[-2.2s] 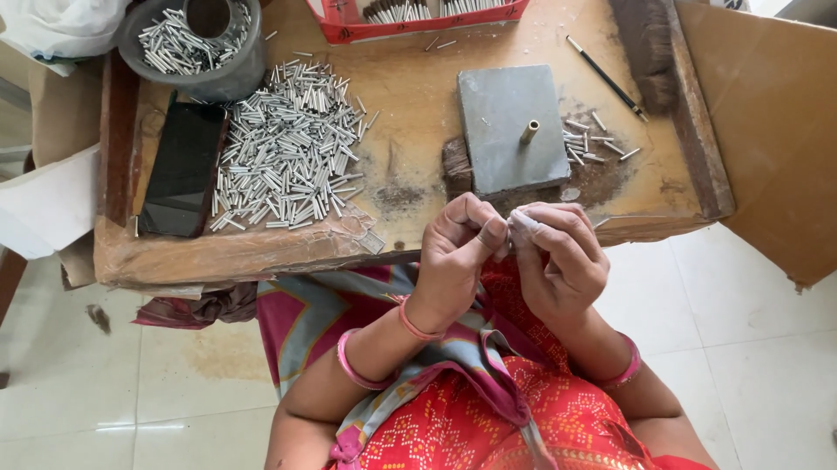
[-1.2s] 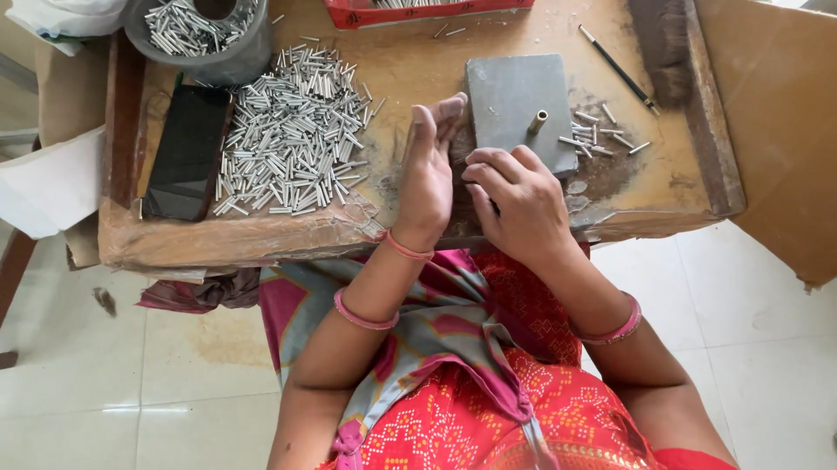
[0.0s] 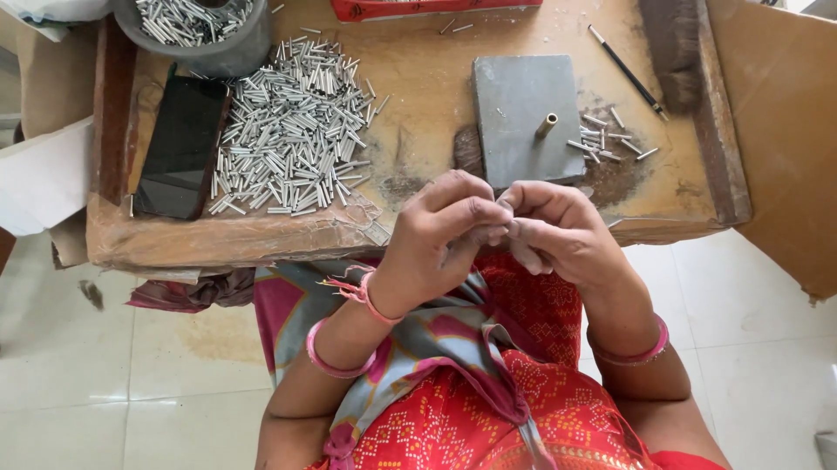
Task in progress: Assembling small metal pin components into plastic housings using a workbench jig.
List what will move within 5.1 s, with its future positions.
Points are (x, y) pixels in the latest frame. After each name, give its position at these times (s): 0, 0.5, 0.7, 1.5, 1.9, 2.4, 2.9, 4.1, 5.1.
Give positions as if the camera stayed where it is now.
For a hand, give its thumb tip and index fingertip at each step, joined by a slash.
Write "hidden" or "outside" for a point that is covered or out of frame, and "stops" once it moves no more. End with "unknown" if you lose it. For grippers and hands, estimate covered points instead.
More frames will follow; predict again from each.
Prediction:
small silver metal tube: hidden hidden hidden hidden hidden (519, 236) (520, 246) (528, 260) (541, 262)
left hand: (490, 227)/(499, 209) (490, 226)/(486, 231) (414, 189)/(420, 179) (495, 217)/(503, 204) (501, 246)/(510, 224) (507, 244)/(507, 238) (516, 253)/(507, 247) (519, 256)/(512, 259) (532, 257)/(518, 257)
right hand: (516, 219)/(508, 216) (498, 235)/(504, 226) (505, 219)/(507, 213) (527, 216)/(519, 213) (532, 227)/(523, 223) (547, 241)/(547, 232) (540, 250)/(541, 246) (539, 260)/(548, 248) (546, 260)/(561, 257)

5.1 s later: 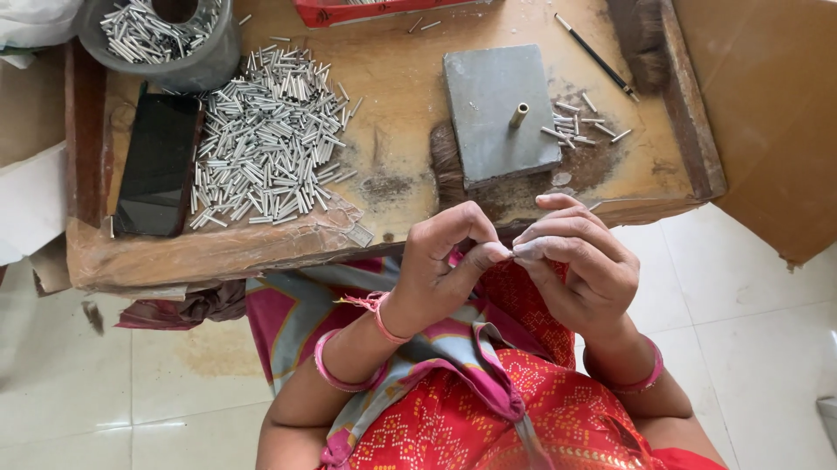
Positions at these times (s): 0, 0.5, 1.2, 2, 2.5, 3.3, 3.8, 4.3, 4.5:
small silver metal tube: (511, 253) (505, 255) (516, 194) (528, 128) hidden hidden hidden hidden hidden
left hand: (503, 249)/(490, 249) (499, 253)/(487, 256) (506, 282)/(490, 278) (455, 123)/(443, 117) (412, 109)/(414, 109) (435, 179)/(434, 151) (450, 212)/(443, 211) (442, 219)/(438, 218) (340, 169)/(339, 159)
right hand: (516, 250)/(529, 246) (513, 255)/(524, 248) (519, 279)/(519, 275) (529, 135)/(532, 132) (433, 156)/(427, 133) (472, 169)/(470, 163) (469, 242)/(465, 232) (464, 235)/(466, 227) (464, 233)/(468, 228)

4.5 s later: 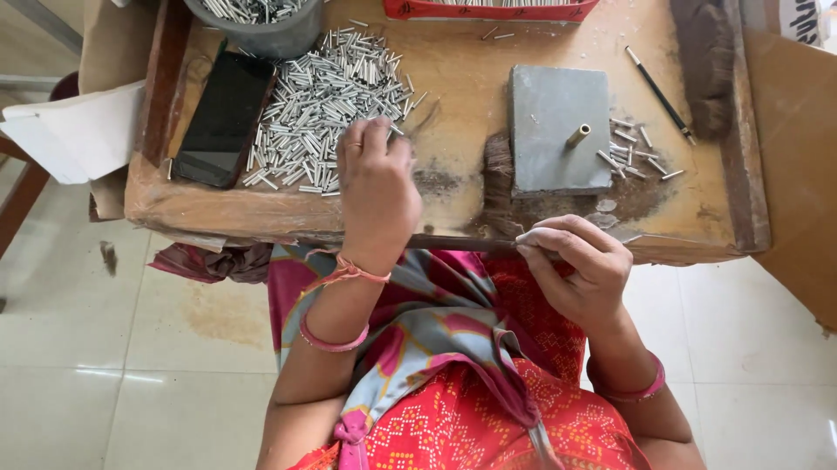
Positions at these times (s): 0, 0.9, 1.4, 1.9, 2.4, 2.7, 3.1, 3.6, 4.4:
small silver metal tube: hidden hidden (544, 249) (550, 258) (544, 253) (547, 256) (554, 268) (559, 271) (565, 271)
left hand: (411, 159)/(413, 149) (533, 253)/(546, 235) (536, 272)/(553, 262) (542, 265)/(535, 255) (538, 265)/(532, 257) (535, 261)/(527, 252) (541, 265)/(536, 265) (554, 276)/(541, 268) (563, 283)/(546, 276)
right hand: (524, 242)/(530, 237) (560, 240)/(556, 239) (567, 270)/(571, 260) (574, 262)/(574, 253) (558, 257)/(560, 252) (566, 263)/(573, 255) (569, 266)/(579, 261) (567, 271)/(581, 267) (573, 279)/(576, 272)

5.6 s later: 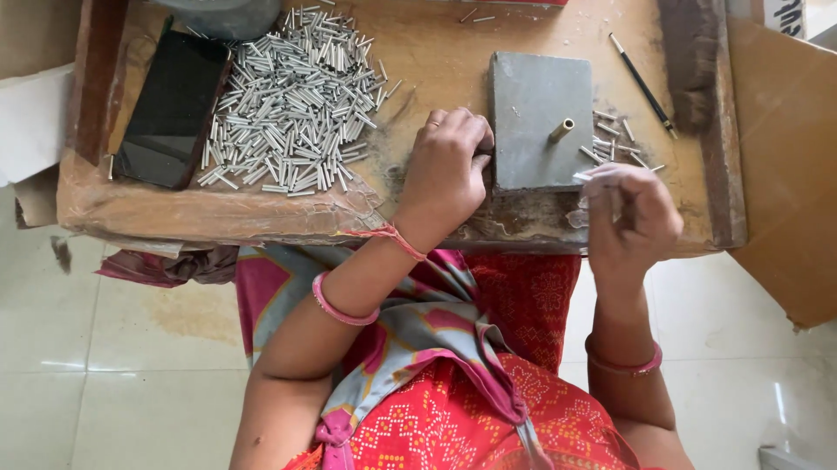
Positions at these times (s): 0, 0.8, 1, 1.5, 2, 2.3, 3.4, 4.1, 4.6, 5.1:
left hand: (488, 158)/(487, 144) (468, 125)/(466, 117) (466, 151)/(467, 132) (476, 167)/(481, 143) (498, 192)/(500, 184) (504, 213)/(499, 212) (426, 158)/(437, 130) (512, 218)/(528, 202) (529, 261)/(540, 241) (534, 252)/(526, 246)
right hand: (596, 182)/(598, 180) (478, 144)/(477, 130) (484, 146)/(481, 135) (514, 158)/(510, 151) (509, 241)/(504, 228) (515, 221)/(521, 210) (515, 201)/(522, 198) (547, 209)/(538, 207) (548, 260)/(545, 244) (567, 245)/(568, 237)

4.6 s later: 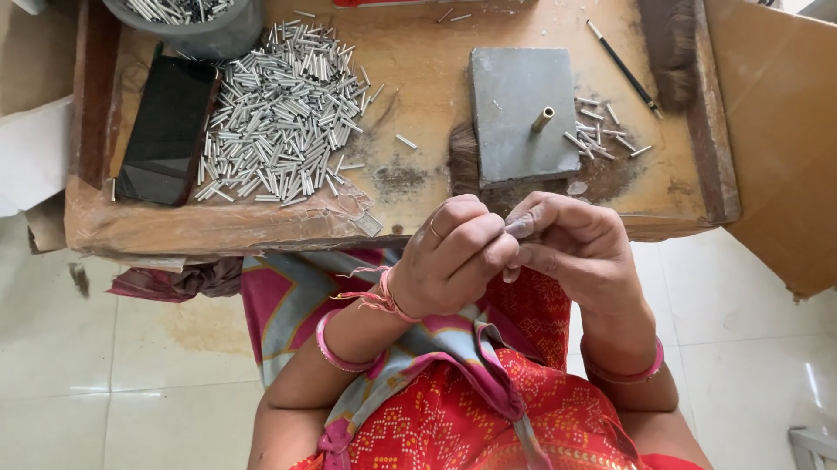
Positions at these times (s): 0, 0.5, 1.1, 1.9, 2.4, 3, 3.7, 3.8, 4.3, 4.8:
small silver metal tube: hidden (517, 236) (513, 232) (526, 248) (526, 250) (525, 248) (569, 148) hidden hidden hidden
small silver metal tube: (405, 141) (405, 141) (405, 141) (405, 141) (405, 141) (405, 141) (405, 141) (405, 141) (402, 131) (383, 126)
left hand: (507, 255)/(513, 234) (510, 245)/(500, 240) (510, 241)/(499, 234) (517, 244)/(508, 244) (520, 249)/(505, 246) (520, 251)/(502, 248) (520, 209)/(474, 124) (512, 219)/(462, 125) (439, 92)/(470, 90) (442, 151)/(446, 135)
right hand: (525, 252)/(521, 237) (545, 236)/(544, 228) (526, 234)/(529, 224) (526, 245)/(541, 240) (524, 250)/(541, 246) (530, 247)/(543, 243) (571, 152)/(580, 152) (590, 136)/(611, 136) (471, 157)/(467, 148) (462, 156)/(462, 144)

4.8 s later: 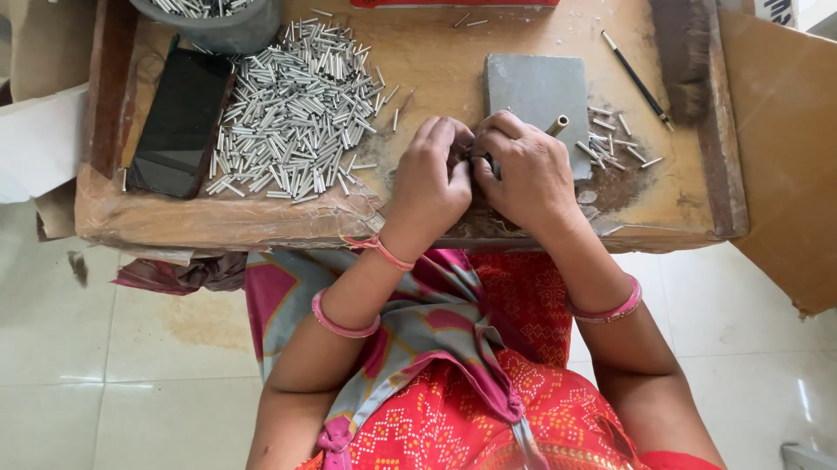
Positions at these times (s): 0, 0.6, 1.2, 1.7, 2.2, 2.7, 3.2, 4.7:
small silver metal tube: hidden hidden hidden hidden hidden hidden (514, 236) (532, 249)
left hand: (458, 154)/(464, 138) (486, 196)/(501, 159) (500, 212)/(496, 208) (389, 165)/(386, 161) (480, 204)/(487, 197) (506, 247)/(515, 229) (508, 256)/(526, 249) (518, 245)/(512, 251)
right hand: (479, 160)/(479, 148) (525, 184)/(522, 181) (506, 220)/(525, 195) (520, 214)/(522, 209) (506, 217)/(512, 207) (536, 228)/(530, 229) (548, 253)/(545, 247) (542, 256)/(553, 238)

